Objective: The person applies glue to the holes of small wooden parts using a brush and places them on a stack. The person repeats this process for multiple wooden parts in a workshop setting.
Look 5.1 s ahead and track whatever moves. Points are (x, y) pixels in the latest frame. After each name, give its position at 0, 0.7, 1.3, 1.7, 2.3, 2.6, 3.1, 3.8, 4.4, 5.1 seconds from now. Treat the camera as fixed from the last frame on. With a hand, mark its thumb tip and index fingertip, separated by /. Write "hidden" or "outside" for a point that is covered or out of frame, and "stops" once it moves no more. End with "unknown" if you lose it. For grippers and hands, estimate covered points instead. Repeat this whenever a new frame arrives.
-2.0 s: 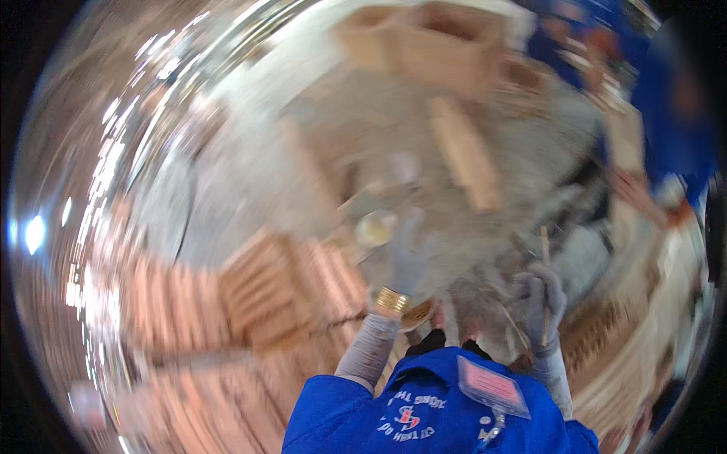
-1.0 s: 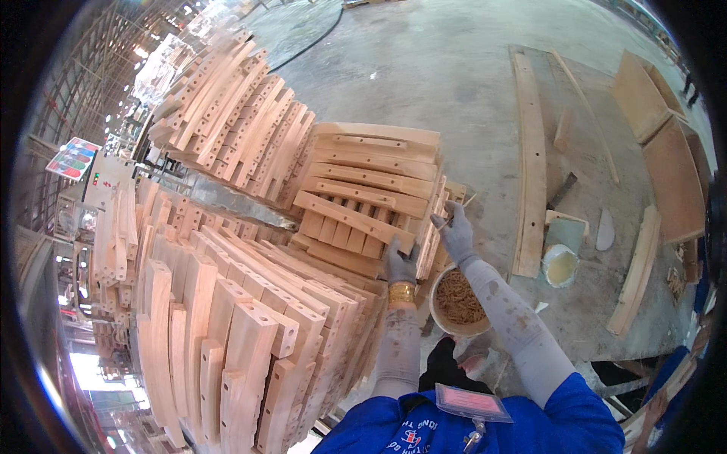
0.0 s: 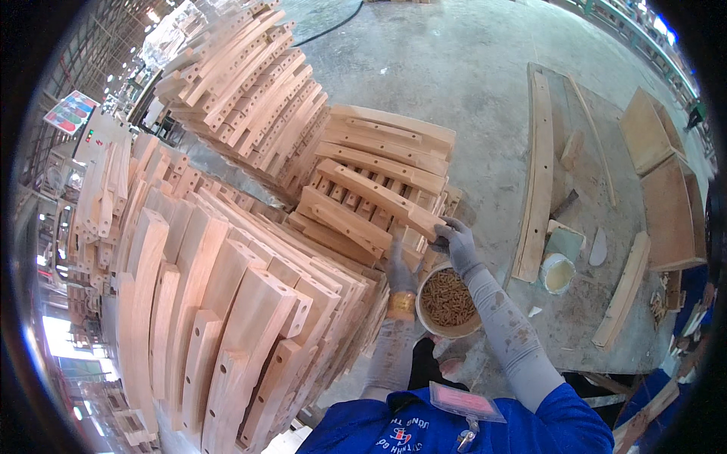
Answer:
thin wooden glue brush: (439, 227) (448, 236) (447, 258) (468, 238) (642, 362) (642, 350) (562, 295) (554, 325) (636, 358) (622, 408)
pair of curved drilled wooden parts: (366, 212) (370, 223) (372, 228) (432, 249) (591, 365) (537, 362) (492, 336) (502, 331) (522, 338) (537, 360)
left hand: (395, 242)/(398, 237) (395, 254)/(413, 244) (394, 248)/(419, 235) (388, 258)/(436, 227) (579, 383)/(602, 315) (535, 380)/(534, 324) (515, 354)/(503, 314) (517, 348)/(509, 312) (531, 349)/(542, 322) (547, 372)/(563, 346)
right hand: (439, 225)/(436, 221) (425, 257)/(433, 241) (424, 278)/(437, 240) (428, 275)/(458, 213) (581, 406)/(640, 344) (631, 347)/(636, 327) (558, 291)/(559, 287) (557, 312)/(554, 305) (632, 352)/(626, 347) (601, 413)/(605, 403)

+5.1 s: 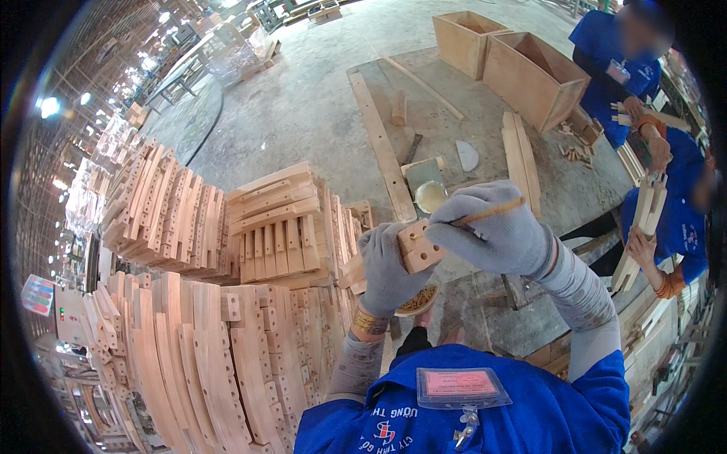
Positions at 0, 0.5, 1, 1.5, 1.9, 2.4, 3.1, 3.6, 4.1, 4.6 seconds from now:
thin wooden glue brush: (471, 218) (493, 189) (488, 193) (509, 191) (492, 222) (492, 218) (515, 226) (492, 226) (507, 174) (447, 199)
pair of curved drilled wooden parts: (407, 252) (406, 252) (411, 250) (405, 251) (403, 255) (404, 253) (396, 253) (390, 255) (377, 246) (376, 244)
left hand: (437, 258)/(411, 227) (434, 262)/(407, 231) (429, 263)/(407, 230) (427, 261)/(401, 231) (429, 263)/(402, 231) (425, 259)/(401, 230) (417, 260)/(391, 231) (414, 262)/(385, 234) (399, 253)/(371, 226) (394, 249)/(367, 226)
right hand: (438, 234)/(440, 227) (461, 202)/(463, 200) (455, 210)/(455, 206) (473, 206)/(471, 202) (448, 241)/(446, 227) (451, 229)/(450, 224) (484, 228)/(479, 229) (451, 243)/(452, 238) (471, 181)/(465, 187) (439, 200)/(441, 199)

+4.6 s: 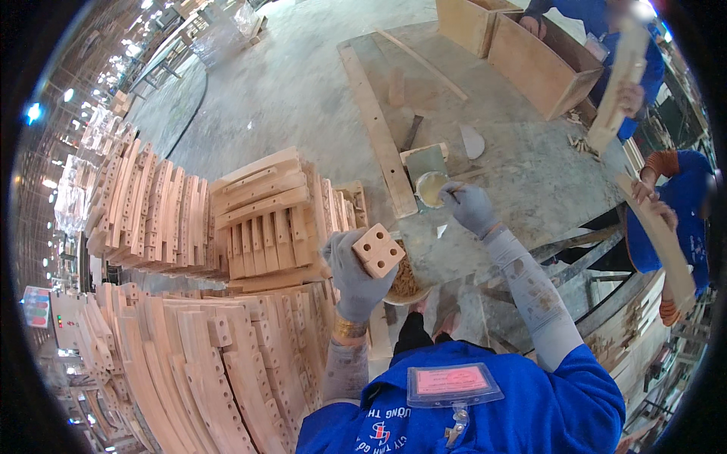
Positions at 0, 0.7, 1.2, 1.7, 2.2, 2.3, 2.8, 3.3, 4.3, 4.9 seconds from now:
thin wooden glue brush: (452, 192) (494, 198) (500, 251) (530, 241) (603, 214) (583, 215) (483, 183) (477, 193) (468, 208) (483, 186)
pair of curved drilled wooden parts: (376, 252) (383, 245) (392, 250) (387, 255) (381, 253) (426, 240) (453, 214) (388, 226) (362, 246) (375, 234)
left hand: (396, 255)/(366, 233) (404, 249)/(377, 226) (413, 253)/(386, 231) (410, 257)/(378, 236) (408, 276)/(335, 196) (454, 260)/(413, 186) (520, 245)/(523, 201) (458, 195)/(443, 160) (322, 245)/(335, 225) (329, 230)/(347, 209)
right hand: (443, 193)/(445, 191) (493, 193)/(480, 193) (454, 268)/(457, 256) (513, 236)/(498, 238) (621, 211)/(601, 196) (592, 205)/(574, 190) (486, 180)/(474, 163) (514, 178)/(498, 162) (456, 206)/(454, 204) (496, 184)/(488, 186)

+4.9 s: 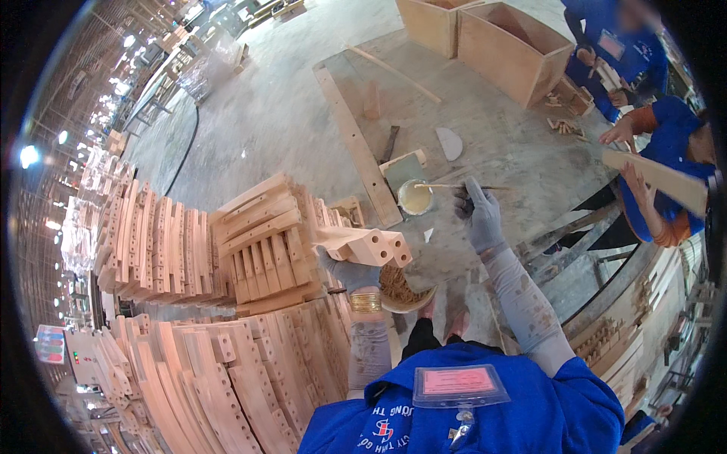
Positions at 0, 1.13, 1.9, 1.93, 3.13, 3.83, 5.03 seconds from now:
thin wooden glue brush: (460, 186) (527, 257) (531, 256) (531, 256) (465, 197) (434, 214) (572, 264)
pair of curved drilled wooden parts: (363, 246) (372, 233) (368, 238) (368, 238) (342, 246) (330, 254) (398, 203)
left hand: (319, 247)/(335, 226) (320, 233)/(340, 203) (310, 238)/(329, 209) (310, 238)/(328, 209) (290, 254)/(307, 227) (293, 258)/(302, 240) (337, 195)/(368, 170)
right hand: (473, 181)/(465, 185) (486, 262)/(490, 251) (504, 260)/(504, 250) (503, 260)/(503, 250) (451, 201)/(451, 199) (424, 217)/(424, 211) (552, 265)/(552, 253)

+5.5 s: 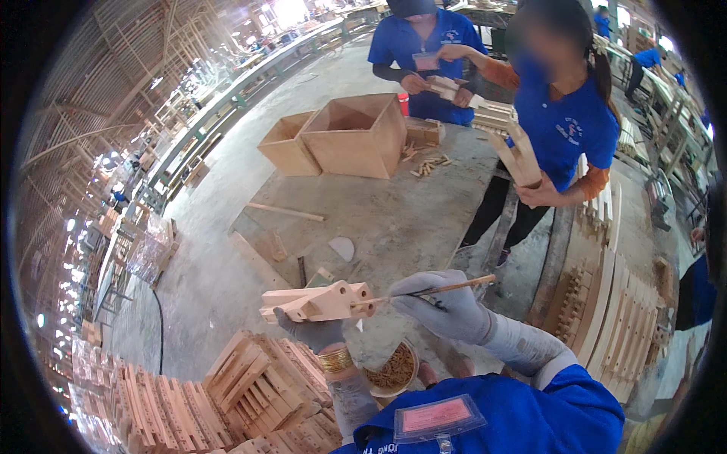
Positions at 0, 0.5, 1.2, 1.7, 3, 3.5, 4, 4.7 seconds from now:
thin wooden glue brush: (426, 292) (445, 264) (359, 301) (357, 300) (425, 286) (437, 267) (433, 284) (441, 269)
pair of curved drilled wooden parts: (318, 303) (318, 295) (283, 355) (287, 369) (311, 298) (309, 293) (312, 291) (309, 298)
left hand: (274, 315)/(288, 292) (271, 306)/(286, 281) (245, 368)/(252, 347) (252, 383)/(260, 362) (266, 308)/(279, 287) (263, 306)/(278, 284) (266, 300)/(279, 274) (264, 305)/(273, 280)
right hand: (397, 306)/(396, 294) (441, 266)/(432, 261) (349, 307)/(347, 302) (350, 307)/(349, 303) (408, 293)/(402, 286) (431, 271)/(423, 268) (409, 291)/(406, 282) (420, 280)/(414, 271)

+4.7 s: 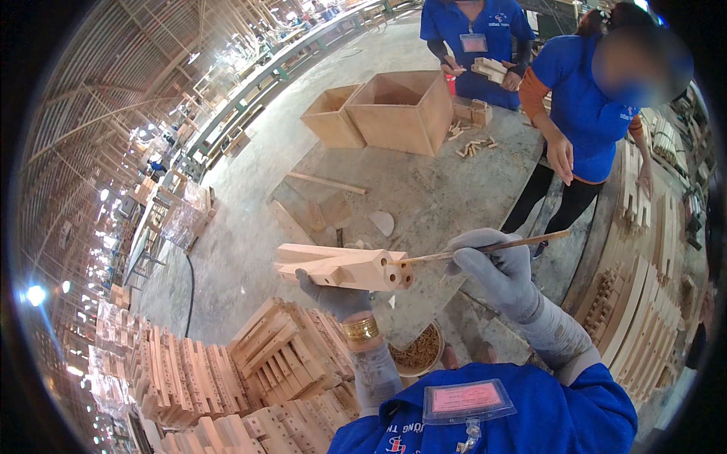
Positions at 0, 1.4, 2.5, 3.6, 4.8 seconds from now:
thin wooden glue brush: (483, 249) (490, 295) (559, 206) (545, 220) (338, 307)
pair of curved drilled wooden parts: (344, 268) (352, 261) (520, 223) (424, 197) (448, 202)
curved drilled wooden part: (268, 350) (268, 350) (268, 350) (268, 350) (246, 354)
left hand: (298, 272)/(309, 247) (300, 262)/(321, 231) (510, 258)/(490, 227) (445, 211)/(417, 203) (289, 341)/(275, 335)
right hand: (461, 257)/(455, 247) (473, 300)/(463, 294) (551, 242)/(543, 182) (545, 260)/(540, 224) (333, 317)/(322, 302)

